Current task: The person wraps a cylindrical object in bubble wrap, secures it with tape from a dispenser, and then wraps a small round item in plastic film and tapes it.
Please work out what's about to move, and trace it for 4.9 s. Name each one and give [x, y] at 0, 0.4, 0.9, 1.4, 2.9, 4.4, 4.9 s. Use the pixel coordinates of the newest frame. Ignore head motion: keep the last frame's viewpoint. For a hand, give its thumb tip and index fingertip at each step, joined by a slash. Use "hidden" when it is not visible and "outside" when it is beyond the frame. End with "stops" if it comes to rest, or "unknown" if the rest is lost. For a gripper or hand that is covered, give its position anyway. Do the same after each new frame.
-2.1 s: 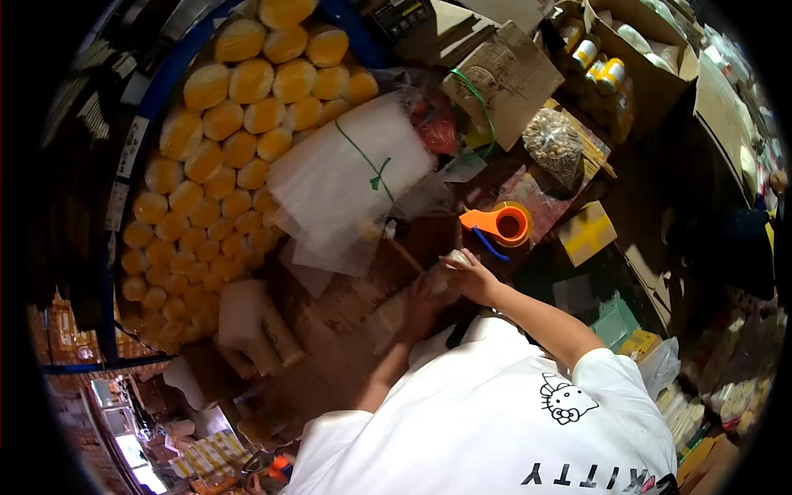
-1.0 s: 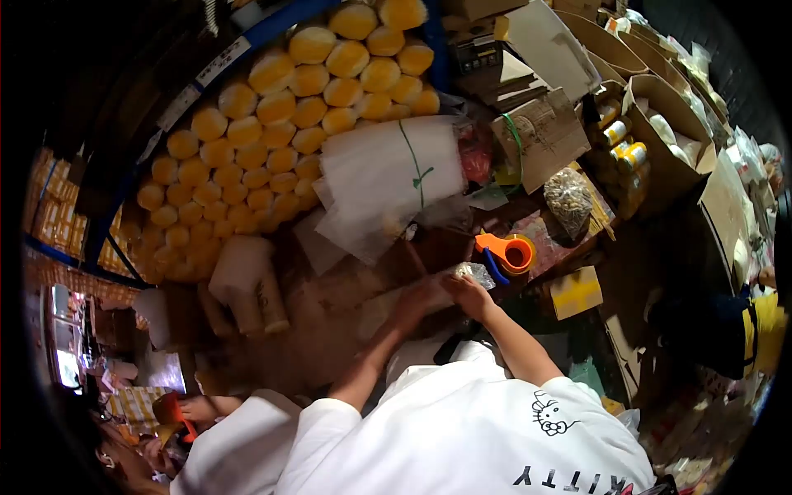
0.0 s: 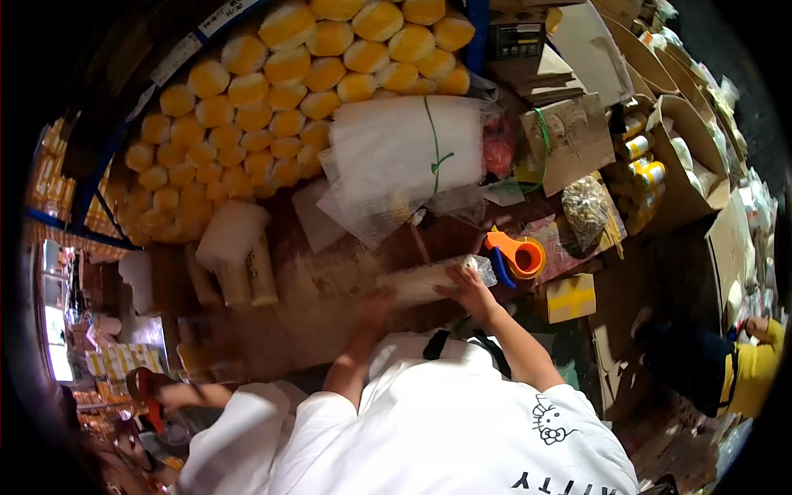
orange and blue tape dispenser: [515, 257] [515, 257] [515, 257] [515, 257] [520, 246] [479, 288] [479, 283]
left hand: [388, 303]/[393, 293] [394, 290]/[388, 266] [399, 295]/[409, 273] [433, 286]/[439, 264] [434, 295]/[448, 267] [437, 286]/[449, 269] [432, 280]/[448, 263]
right hand: [460, 298]/[438, 285] [453, 289]/[436, 282] [453, 288]/[437, 282] [461, 295]/[440, 279] [522, 249]/[518, 263] [478, 284]/[473, 296] [474, 269]/[472, 282]

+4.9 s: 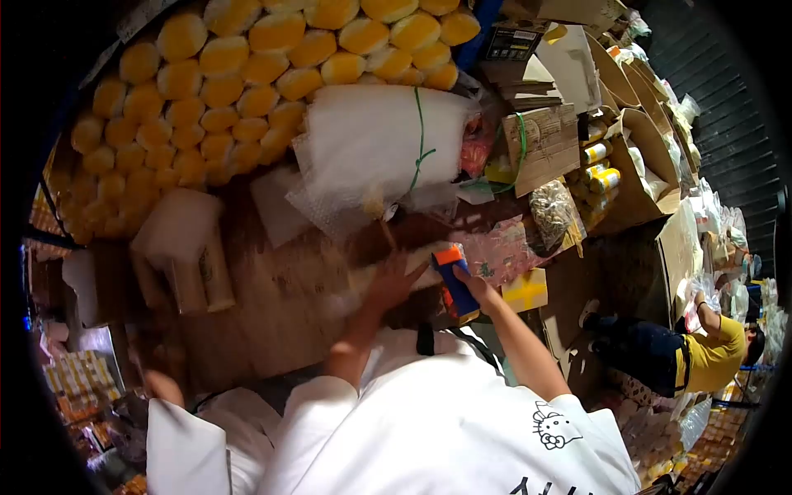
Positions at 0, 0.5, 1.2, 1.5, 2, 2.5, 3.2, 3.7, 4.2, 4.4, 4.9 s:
bubble-wrapped cylinder: [402, 275] [414, 269] [411, 252] [415, 248] [420, 249] [428, 284] [416, 261] [416, 266] [433, 309] [437, 307] [408, 276]
orange and blue tape dispenser: [457, 282] [461, 326] [446, 295] [446, 289] [445, 290] [447, 328] [436, 286] [468, 387] [478, 419] [475, 411] [454, 356]
left hand: [408, 280]/[427, 262] [406, 292]/[424, 257] [409, 269]/[408, 217] [420, 266]/[429, 219] [419, 270]/[418, 225] [421, 306]/[421, 262] [408, 284]/[408, 240] [407, 285]/[409, 244] [422, 327]/[426, 287] [427, 327]/[428, 285] [403, 273]/[406, 236]
right hand: [455, 269]/[450, 281] [460, 318]/[464, 338] [445, 282]/[449, 303] [447, 278]/[452, 299] [445, 281]/[448, 298] [449, 321]/[447, 334] [435, 278]/[435, 298] [471, 382]/[470, 393] [480, 416]/[477, 425] [477, 407]/[476, 418] [457, 350]/[454, 363]

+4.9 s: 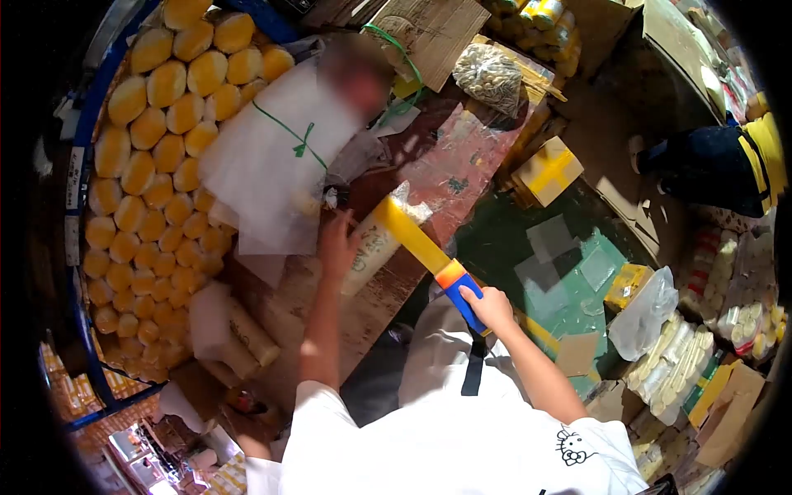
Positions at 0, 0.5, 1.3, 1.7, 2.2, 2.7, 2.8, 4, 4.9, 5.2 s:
bubble-wrapped cylinder: [375, 244] [393, 225] [406, 247] [375, 251] [389, 241] [385, 240] [377, 234] [362, 239] [382, 224] [381, 222]
orange and blue tape dispenser: [465, 297] [468, 299] [480, 304] [441, 271] [438, 270] [432, 268] [426, 267] [466, 197] stops
left hand: [369, 244]/[348, 211] [396, 247]/[375, 208] [411, 263]/[393, 223] [381, 243]/[377, 204] [397, 256]/[391, 216] [397, 252]/[388, 209] [389, 245]/[381, 204] [349, 272]/[336, 235] [354, 245]/[351, 238] [355, 265]/[348, 259]
right hand: [461, 290]/[476, 302] [465, 293]/[479, 304] [477, 300]/[493, 310] [434, 260]/[459, 274] [426, 263]/[454, 275] [420, 262]/[446, 268] [412, 255]/[433, 264] [413, 237]/[394, 206] [379, 298]/[368, 277] [370, 291]/[353, 267]

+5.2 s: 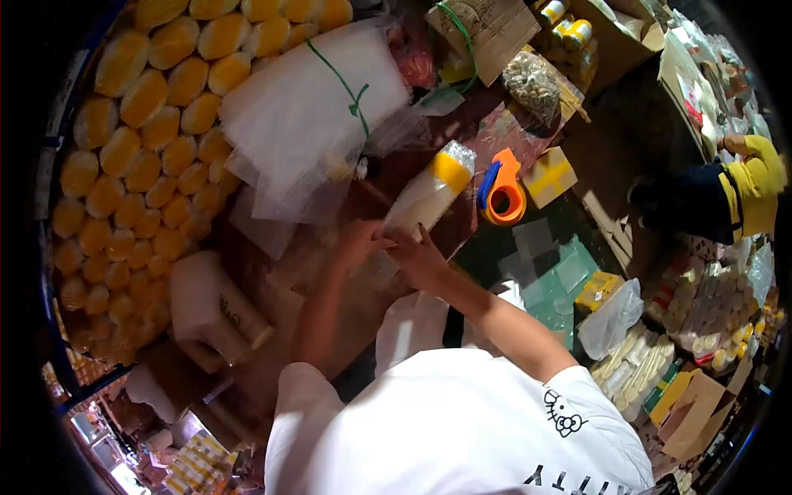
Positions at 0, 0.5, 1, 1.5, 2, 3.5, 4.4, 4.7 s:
left hand: [391, 243]/[380, 235] [404, 261]/[397, 213] [384, 256]/[381, 212] [382, 244]/[390, 226] [386, 249]/[388, 227] [401, 261]/[395, 247] [403, 233]/[397, 212] [412, 243]/[396, 218]
right hand: [402, 271]/[388, 244] [409, 270]/[394, 255] [400, 259]/[389, 239] [404, 256]/[386, 243] [403, 255]/[395, 243] [442, 196]/[452, 174] [422, 243]/[404, 223] [426, 244]/[405, 225]

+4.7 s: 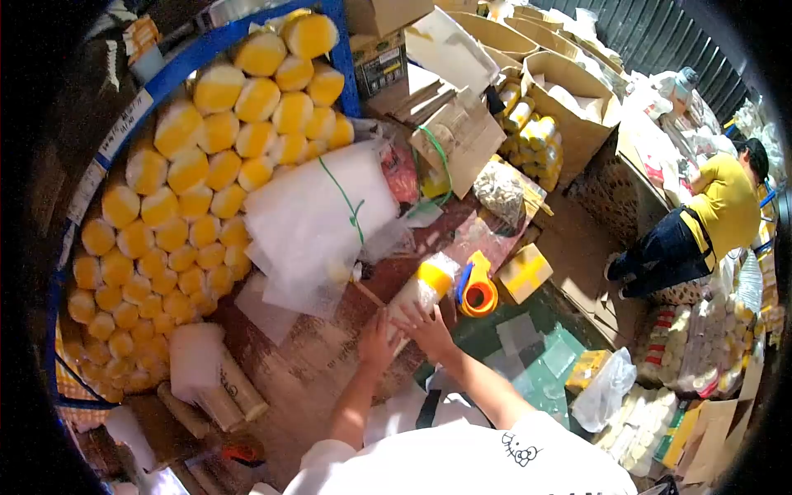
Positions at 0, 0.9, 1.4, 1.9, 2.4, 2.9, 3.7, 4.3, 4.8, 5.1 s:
bubble-wrapped cylinder: [415, 301] [410, 306] [406, 308] [403, 309] [401, 309] [405, 308] [408, 303] [415, 298] [413, 304] [413, 306]
orange and blue tape dispenser: [475, 287] [479, 281] [435, 335] [433, 312] [423, 325] [426, 325] [447, 322] [401, 330] [420, 338] [424, 343]
left hand: [399, 334]/[385, 312] [391, 341]/[377, 322] [393, 340]/[386, 320] [391, 340]/[397, 327] [395, 345]/[400, 339] [393, 343]/[393, 343] [392, 336]/[376, 313] [398, 340]/[374, 317] [402, 348]/[380, 315] [402, 352]/[394, 315]
right hand: [412, 335]/[393, 317] [475, 311]/[479, 298] [468, 324]/[456, 322] [461, 307]/[450, 307] [451, 318]/[441, 319] [457, 324]/[447, 322] [475, 341]/[466, 329] [414, 341]/[412, 340] [427, 351]/[429, 346] [429, 356]/[431, 355]

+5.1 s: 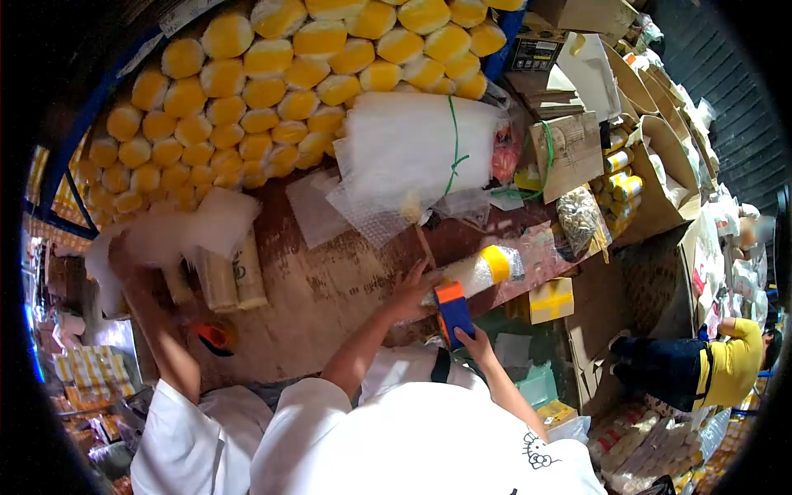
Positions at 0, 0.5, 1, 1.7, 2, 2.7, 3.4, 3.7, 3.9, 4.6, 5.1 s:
bubble-wrapped cylinder: [467, 276] [469, 274] [466, 271] [458, 263] [464, 256] [468, 295] [455, 266] [460, 270] [452, 272] [443, 285] [455, 273]
orange and blue tape dispenser: [454, 314] [455, 313] [449, 303] [450, 322] [446, 314] [471, 364] [443, 306] [448, 316] [471, 353] [533, 415] [517, 402]
left hand: [432, 313]/[446, 275] [436, 312]/[446, 272] [428, 306]/[431, 262] [418, 278]/[417, 249] [442, 272]/[440, 239] [450, 324]/[449, 287] [406, 307]/[417, 258] [422, 312]/[425, 264] [420, 309]/[420, 264] [406, 305]/[397, 278] [429, 312]/[419, 265]
right hand: [456, 329]/[455, 328] [458, 319]/[463, 320] [449, 304]/[449, 310] [451, 317]/[454, 330] [446, 306]/[451, 321] [472, 365]/[475, 368] [442, 303]/[446, 309] [449, 314]/[451, 322] [473, 352]/[477, 359] [534, 417]/[540, 416] [520, 404]/[523, 410]

